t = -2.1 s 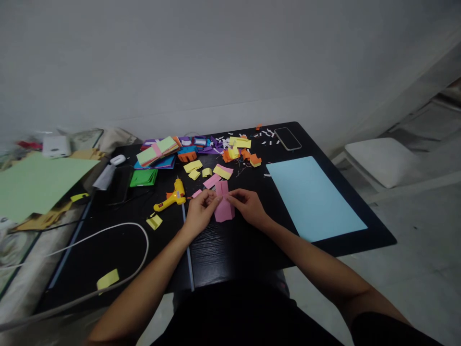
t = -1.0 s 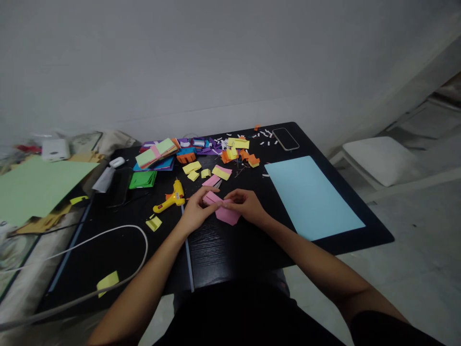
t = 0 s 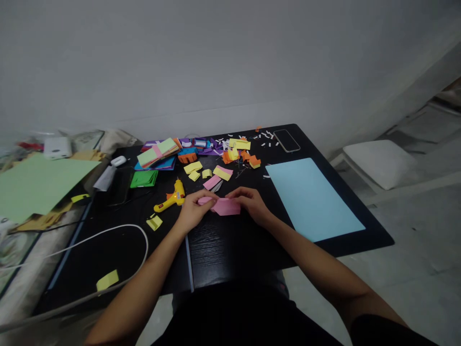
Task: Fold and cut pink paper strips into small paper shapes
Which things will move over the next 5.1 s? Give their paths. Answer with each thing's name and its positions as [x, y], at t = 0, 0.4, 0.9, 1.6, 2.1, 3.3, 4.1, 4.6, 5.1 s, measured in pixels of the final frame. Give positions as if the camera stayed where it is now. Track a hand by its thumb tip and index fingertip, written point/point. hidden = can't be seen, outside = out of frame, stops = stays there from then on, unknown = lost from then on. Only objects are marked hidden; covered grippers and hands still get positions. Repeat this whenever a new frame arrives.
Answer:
folded pink paper strip: [222, 205] [224, 207] [225, 209] [224, 205] [224, 194] [221, 201] [223, 208] [221, 209] [223, 201]
left hand: [217, 200]/[218, 199] [220, 204]/[222, 202] [221, 203]/[222, 207] [219, 201]/[219, 204] [216, 195]/[215, 197] [217, 198]/[216, 196] [219, 202]/[218, 197] [219, 199]/[216, 193] [224, 203]/[219, 200]
right hand: [232, 198]/[228, 198] [224, 204]/[224, 201] [224, 203]/[224, 202] [228, 199]/[227, 197] [230, 193]/[229, 189] [227, 200]/[226, 194] [224, 207]/[226, 201] [225, 209]/[223, 205] [225, 204]/[227, 199]

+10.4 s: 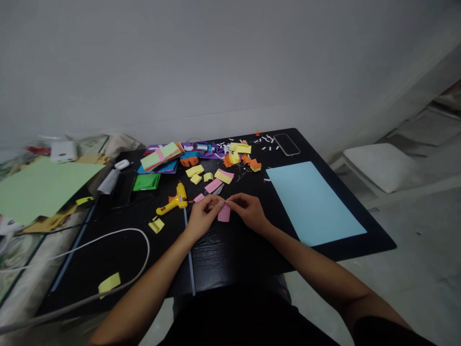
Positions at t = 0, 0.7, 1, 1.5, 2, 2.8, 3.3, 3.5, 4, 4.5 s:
folded pink paper strip: [224, 211] [224, 213] [225, 214] [224, 216] [228, 203] [229, 193] [228, 196] [228, 200] [226, 202] [224, 202]
left hand: [224, 202]/[225, 203] [223, 202]/[223, 205] [224, 203]/[223, 206] [224, 203]/[224, 204] [220, 200]/[219, 206] [221, 200]/[221, 203] [219, 201]/[221, 197] [217, 200]/[219, 193] [222, 204]/[222, 196] [221, 203]/[222, 202]
right hand: [226, 204]/[226, 203] [225, 204]/[226, 204] [225, 204]/[225, 204] [221, 211]/[224, 214] [226, 202]/[227, 202] [228, 202]/[236, 187] [230, 197]/[230, 196] [228, 204]/[229, 193] [227, 205]/[227, 198] [225, 207]/[226, 197]

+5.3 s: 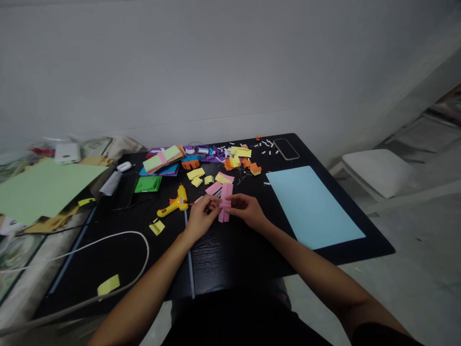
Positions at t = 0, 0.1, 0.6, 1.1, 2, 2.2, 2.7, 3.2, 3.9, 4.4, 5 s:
folded pink paper strip: [225, 203] [225, 203] [225, 203] [227, 202] [224, 208] [223, 208] [226, 197] [232, 191] [243, 177] [243, 178] [234, 188]
black-handled scissors: [217, 195] [217, 195] [217, 195] [217, 195] hidden hidden hidden [211, 202] [214, 193] [220, 201] [219, 203]
left hand: [220, 206]/[221, 202] [220, 206]/[221, 202] [221, 205]/[219, 199] [221, 206]/[220, 202] [224, 206]/[221, 203] [221, 204]/[217, 200] [221, 207]/[223, 204] [200, 211]/[198, 212] [207, 208]/[204, 209] [218, 220]/[207, 212] [208, 217]/[207, 209]
right hand: [225, 212]/[225, 199] [225, 212]/[225, 199] [228, 203]/[227, 198] [228, 204]/[228, 198] [228, 204]/[229, 194] [228, 205]/[230, 197] [225, 208]/[228, 202] [231, 199]/[232, 193] [246, 184]/[247, 182] [246, 185]/[249, 182] [239, 194]/[242, 188]

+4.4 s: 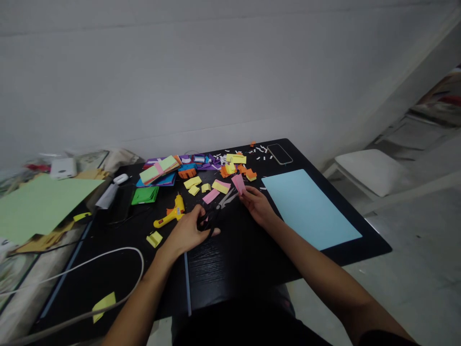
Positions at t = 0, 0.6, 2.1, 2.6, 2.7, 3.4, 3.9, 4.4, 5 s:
folded pink paper strip: [238, 185] [230, 195] [229, 195] [233, 196] [230, 197] [212, 221] stops
black-handled scissors: [217, 209] [216, 211] [215, 213] [205, 203] [205, 204] [200, 204] [203, 205] stops
left hand: [215, 228]/[204, 220] [206, 226]/[205, 217] [207, 226]/[204, 222] [210, 218]/[198, 221] [211, 217]/[200, 220] [218, 216]/[208, 214] stops
right hand: [242, 191]/[245, 188] [236, 201]/[238, 195] [236, 200]/[239, 195] [236, 200]/[240, 198] [237, 201]/[239, 199] [220, 219]/[222, 214] [278, 161]/[285, 155] stops

